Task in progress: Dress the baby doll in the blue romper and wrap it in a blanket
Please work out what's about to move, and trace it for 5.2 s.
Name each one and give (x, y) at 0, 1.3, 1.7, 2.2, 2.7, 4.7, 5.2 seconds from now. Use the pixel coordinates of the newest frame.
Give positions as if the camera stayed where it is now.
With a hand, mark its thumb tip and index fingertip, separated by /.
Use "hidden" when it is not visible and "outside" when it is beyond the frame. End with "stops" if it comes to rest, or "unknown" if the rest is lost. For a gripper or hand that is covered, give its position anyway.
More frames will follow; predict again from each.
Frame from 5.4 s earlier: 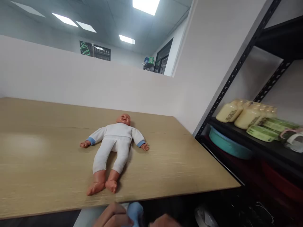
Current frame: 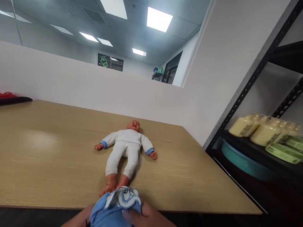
blue romper: (116, 209) (110, 192) (111, 192) (120, 174) (118, 168) (128, 174) (128, 176)
right hand: (122, 219)/(119, 204) (118, 197)/(121, 181) (121, 189)/(117, 178) (127, 171)/(123, 162) (125, 173)/(125, 158) (137, 161)/(132, 163) (137, 180)/(135, 174)

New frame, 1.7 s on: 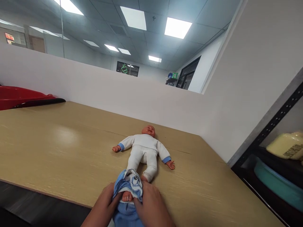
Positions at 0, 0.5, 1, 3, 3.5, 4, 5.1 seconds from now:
blue romper: (128, 199) (138, 181) (136, 174) (146, 183) (146, 186) (152, 198) (151, 192)
left hand: (124, 189)/(126, 185) (127, 178)/(128, 166) (122, 167)/(123, 157) (151, 179)/(155, 171) (151, 179)/(154, 175) (155, 214)/(152, 193) (149, 196)/(153, 180)
right hand: (138, 198)/(134, 185) (144, 180)/(140, 168) (144, 182)/(143, 165) (156, 170)/(148, 171) (155, 191)/(152, 184) (153, 208)/(155, 189) (153, 198)/(157, 185)

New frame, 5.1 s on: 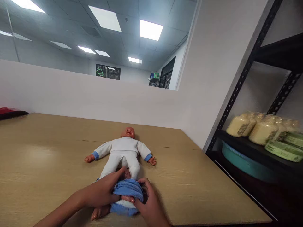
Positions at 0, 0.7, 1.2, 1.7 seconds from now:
blue romper: (127, 194) (122, 190) (118, 184) (116, 184)
left hand: (122, 198)/(128, 181) (113, 192)/(127, 172) (119, 183)/(129, 169) (126, 175)/(129, 165)
right hand: (131, 199)/(136, 184) (130, 199)/(133, 180) (135, 182)/(136, 173) (135, 176)/(133, 170)

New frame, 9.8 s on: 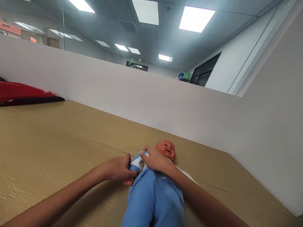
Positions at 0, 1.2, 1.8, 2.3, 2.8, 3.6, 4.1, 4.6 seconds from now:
baby doll: (156, 178) (159, 174) (158, 175) (158, 177) (157, 178) (163, 174) (159, 176) (157, 175)
blue romper: (155, 192) (155, 191) (153, 192) (153, 195) (149, 197) (152, 191) (149, 195) (150, 195)
left hand: (138, 174)/(132, 168) (126, 155)/(124, 149) (120, 156)/(117, 152) (121, 157)/(118, 154) (172, 168)/(174, 161) (190, 176)/(187, 176) (185, 175)/(181, 174) (179, 165)/(179, 166)

